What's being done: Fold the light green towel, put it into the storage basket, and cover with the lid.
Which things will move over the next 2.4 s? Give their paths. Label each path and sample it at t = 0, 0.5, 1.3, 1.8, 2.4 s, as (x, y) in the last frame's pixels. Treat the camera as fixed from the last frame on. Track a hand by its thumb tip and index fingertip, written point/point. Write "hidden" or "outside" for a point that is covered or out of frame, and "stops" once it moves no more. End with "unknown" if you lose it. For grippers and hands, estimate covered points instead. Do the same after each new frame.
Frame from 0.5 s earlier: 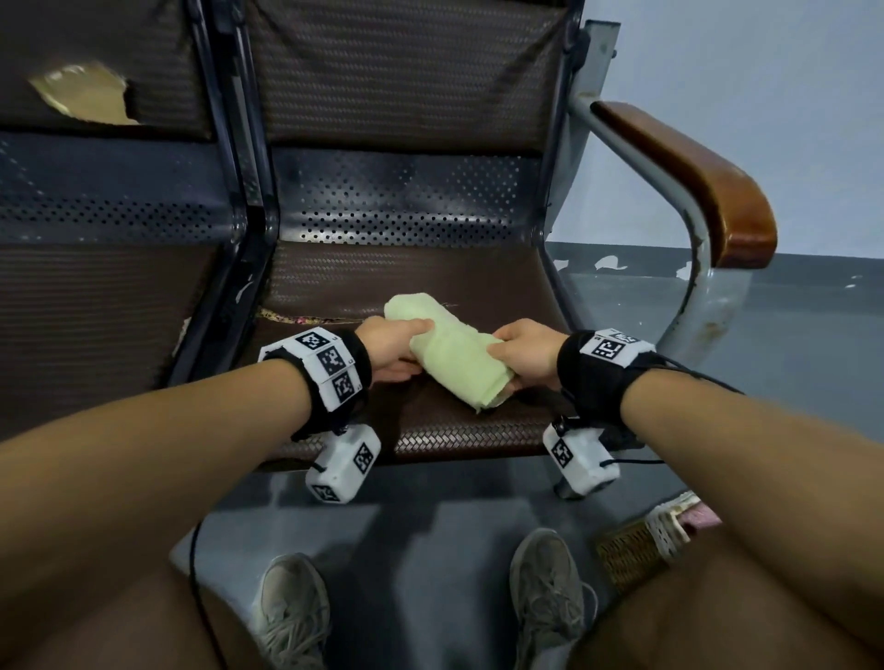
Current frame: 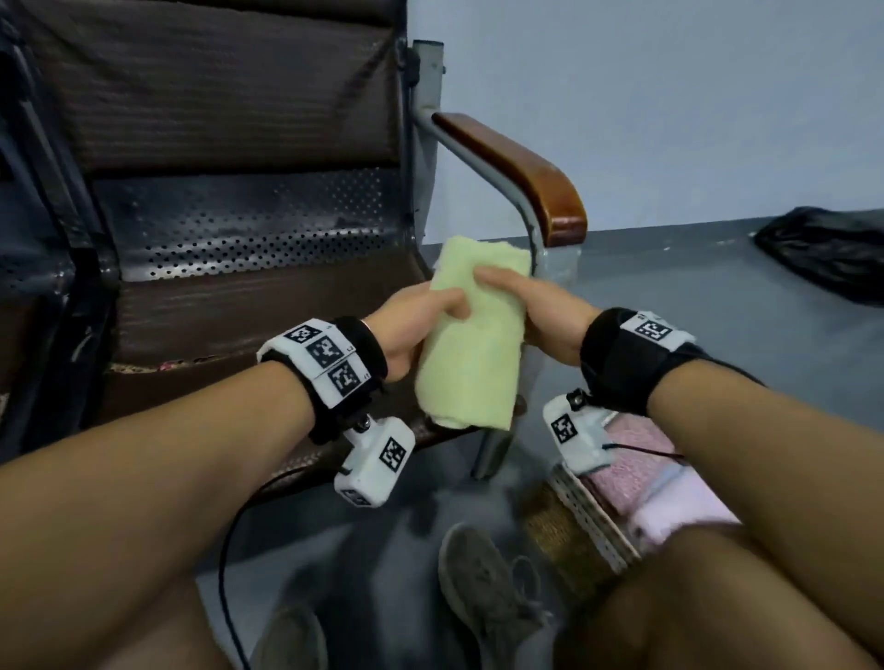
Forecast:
light green folded towel: (477, 336) (737, 492) (767, 600) stops
woven wicker basket lid: hidden hidden (749, 460) (784, 423) (755, 485)
left hand: (464, 316)/(481, 302) (736, 499)/(720, 487) (690, 402)/(676, 408) (645, 380)/(638, 382) (643, 371)/(626, 387)
right hand: (476, 272)/(469, 287) (751, 437)/(733, 439) outside/(883, 588) (881, 552)/(868, 547) outside

